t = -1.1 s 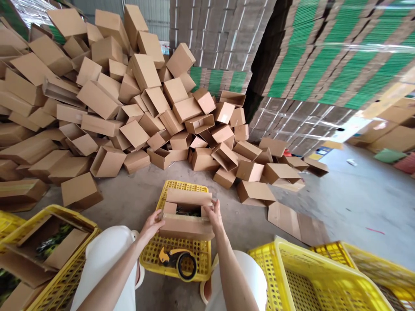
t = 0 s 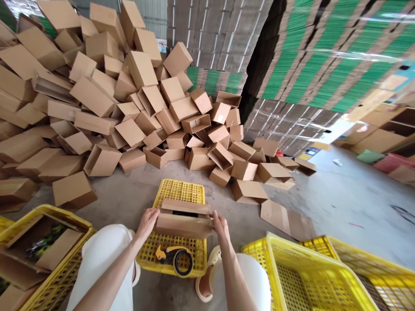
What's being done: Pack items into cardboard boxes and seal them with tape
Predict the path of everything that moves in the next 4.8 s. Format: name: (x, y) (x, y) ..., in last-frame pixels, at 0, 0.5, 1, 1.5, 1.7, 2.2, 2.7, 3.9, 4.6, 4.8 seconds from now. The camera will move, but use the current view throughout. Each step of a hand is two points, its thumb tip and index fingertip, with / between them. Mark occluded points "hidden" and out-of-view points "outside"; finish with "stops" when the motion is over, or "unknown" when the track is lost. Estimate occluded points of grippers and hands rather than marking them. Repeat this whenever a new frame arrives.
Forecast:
left hand: (160, 210)/(161, 216) (170, 224)/(162, 216) (151, 207)/(153, 207) (151, 207)/(153, 206) (153, 206)/(152, 204) (161, 214)/(164, 209) (168, 220)/(166, 211) unknown
right hand: (212, 211)/(209, 218) (199, 226)/(202, 221) (215, 226)/(216, 206) (213, 241)/(206, 220) (208, 230)/(206, 219) (208, 222)/(223, 212) (198, 222)/(199, 223) (204, 232)/(203, 237) (203, 221)/(205, 206) (214, 219)/(218, 210)

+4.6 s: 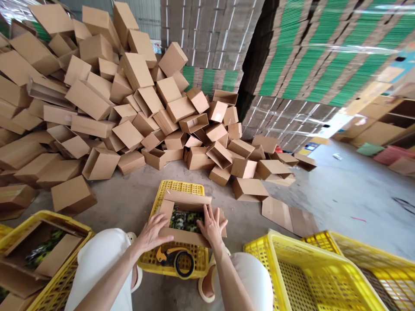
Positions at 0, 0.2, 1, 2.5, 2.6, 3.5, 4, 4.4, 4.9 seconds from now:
left hand: (170, 236)/(170, 221) (167, 248)/(169, 222) (169, 231)/(165, 209) (168, 226)/(162, 216) (169, 226)/(163, 215) (149, 211)/(151, 207) (150, 212)/(151, 207) (153, 211)/(152, 206) (158, 212)/(162, 210)
right hand: (202, 221)/(204, 205) (213, 218)/(217, 209) (195, 218)/(195, 224) (204, 218)/(207, 205) (210, 217)/(213, 204) (211, 223)/(206, 211) (219, 243)/(210, 216) (207, 225)/(203, 215) (204, 221)/(207, 205)

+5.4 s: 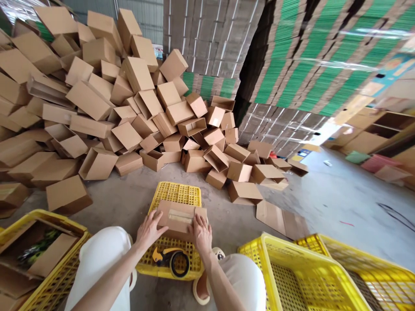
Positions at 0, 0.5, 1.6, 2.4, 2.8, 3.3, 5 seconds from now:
left hand: (164, 225)/(161, 212) (148, 213)/(144, 203) (163, 225)/(164, 207) (167, 231)/(165, 220) (156, 217)/(156, 209) (156, 218)/(155, 211) (161, 226)/(152, 210)
right hand: (192, 226)/(191, 217) (213, 227)/(209, 217) (194, 221)/(195, 202) (210, 238)/(201, 228) (206, 227)/(204, 219) (205, 211)/(204, 210) (193, 221)/(199, 205)

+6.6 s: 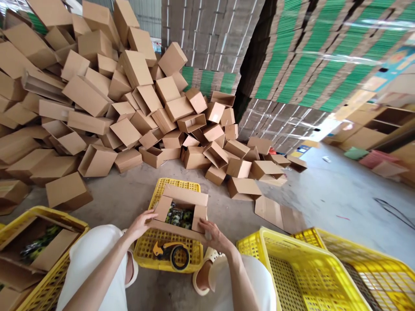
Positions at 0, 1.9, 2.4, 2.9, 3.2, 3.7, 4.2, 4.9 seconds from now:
small cardboard box with wrapped green items: (181, 215) (179, 209) (179, 209) (174, 209) (174, 212) (174, 212) (174, 210) (173, 217)
left hand: (153, 223)/(158, 216) (179, 219)/(166, 203) (164, 215)/(162, 204) (157, 215)/(159, 208) (165, 216)/(159, 209) (163, 240)/(168, 232) (151, 218)/(157, 211) (148, 217)/(143, 198)
right hand: (202, 240)/(197, 224) (193, 215)/(195, 209) (195, 220)/(198, 208) (189, 220)/(188, 214) (183, 225)/(184, 233) (186, 225)/(182, 215) (191, 207)/(188, 208) (198, 220)/(200, 208)

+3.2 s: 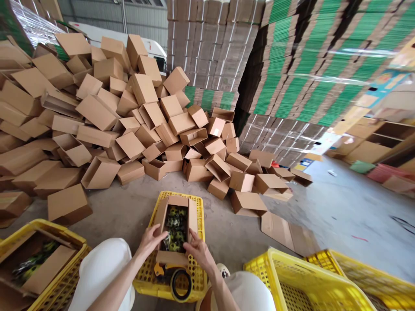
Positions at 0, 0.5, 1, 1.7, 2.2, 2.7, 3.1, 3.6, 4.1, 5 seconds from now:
left hand: (165, 232)/(159, 224) (163, 260)/(168, 251) (151, 235)/(157, 227) (147, 233)/(143, 213) (143, 217)/(142, 218) (144, 227)/(148, 224) (147, 233)/(151, 228) (143, 242)/(152, 229) (151, 238)/(152, 230) (154, 232)/(149, 225)
right hand: (184, 243)/(185, 252) (187, 243)/(183, 232) (192, 223)/(189, 224) (200, 237)/(201, 225) (217, 226)/(214, 225) (214, 225)/(203, 231) (202, 231)/(199, 232) (208, 247)/(197, 235) (202, 237)/(200, 235) (199, 236)/(199, 223)

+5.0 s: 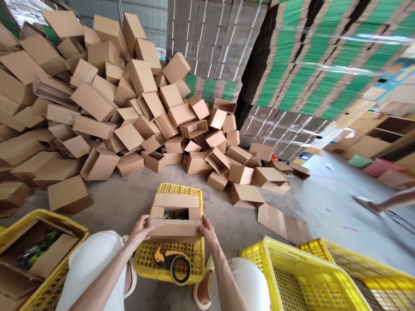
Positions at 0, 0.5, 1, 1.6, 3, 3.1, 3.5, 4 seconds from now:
small cardboard box with wrapped green items: (175, 219) (175, 216) (180, 210) (175, 216) (176, 225) stops
right hand: (199, 226)/(199, 214) (195, 227)/(200, 214) (189, 227)/(194, 218) (172, 245)/(168, 239) (202, 237)/(198, 224) (200, 235)/(197, 224) (200, 231)/(196, 224) (202, 221)/(199, 225)

